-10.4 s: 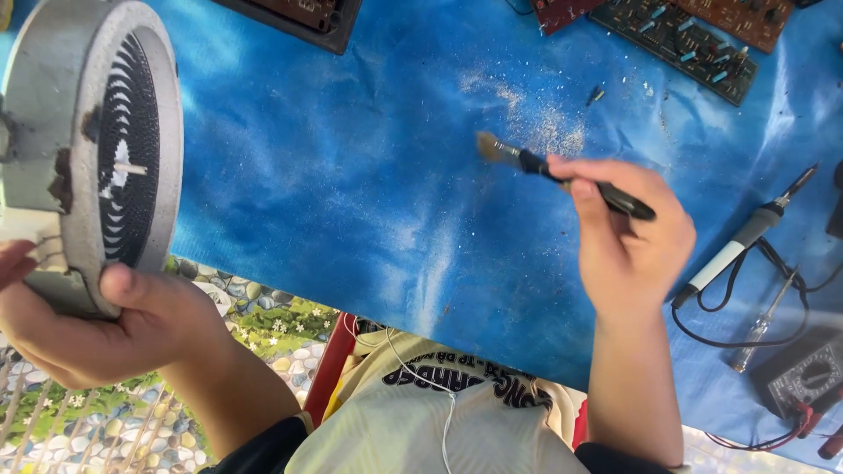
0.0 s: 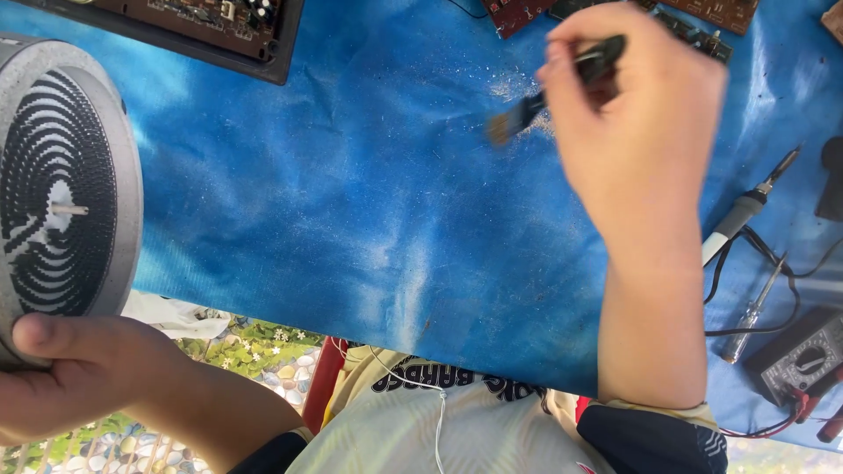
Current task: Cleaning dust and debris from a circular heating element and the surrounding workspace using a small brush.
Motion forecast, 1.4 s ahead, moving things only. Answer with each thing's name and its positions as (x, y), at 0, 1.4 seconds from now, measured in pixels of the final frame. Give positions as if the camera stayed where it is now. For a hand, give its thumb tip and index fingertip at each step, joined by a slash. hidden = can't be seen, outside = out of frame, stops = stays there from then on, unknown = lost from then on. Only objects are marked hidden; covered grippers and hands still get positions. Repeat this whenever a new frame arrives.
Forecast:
small black-handled brush: (556, 91) (617, 124)
left hand: (30, 333)/(5, 335) (80, 292)/outside
right hand: (548, 47)/(543, 42) (635, 93)/(632, 94)

